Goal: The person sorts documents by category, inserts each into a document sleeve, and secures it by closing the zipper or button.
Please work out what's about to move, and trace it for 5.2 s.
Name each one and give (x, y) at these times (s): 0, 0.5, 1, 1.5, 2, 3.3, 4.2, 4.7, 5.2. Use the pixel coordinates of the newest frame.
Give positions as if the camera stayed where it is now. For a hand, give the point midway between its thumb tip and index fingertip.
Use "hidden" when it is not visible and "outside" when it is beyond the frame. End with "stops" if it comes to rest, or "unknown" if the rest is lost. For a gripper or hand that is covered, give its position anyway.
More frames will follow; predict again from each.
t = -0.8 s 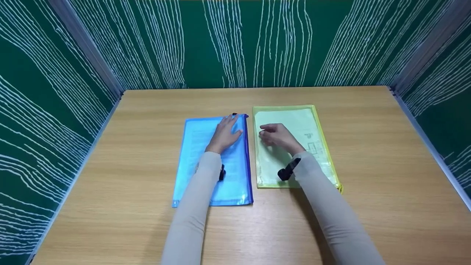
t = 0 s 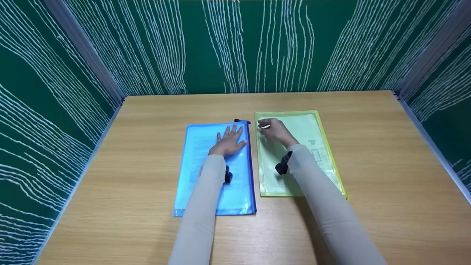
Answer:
right hand: (268, 126) (261, 122) (256, 121) (257, 121) (259, 124) (263, 129) (264, 135) (264, 138) (264, 141)

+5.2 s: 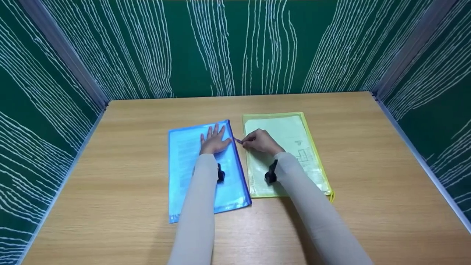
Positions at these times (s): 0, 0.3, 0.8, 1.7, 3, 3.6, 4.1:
blue zippered document sleeve: (205, 169) (203, 168) (203, 168) (198, 164) (191, 160) stops
right hand: (252, 142) (252, 145) (253, 148) (256, 161) (263, 178) (267, 184) (265, 185)

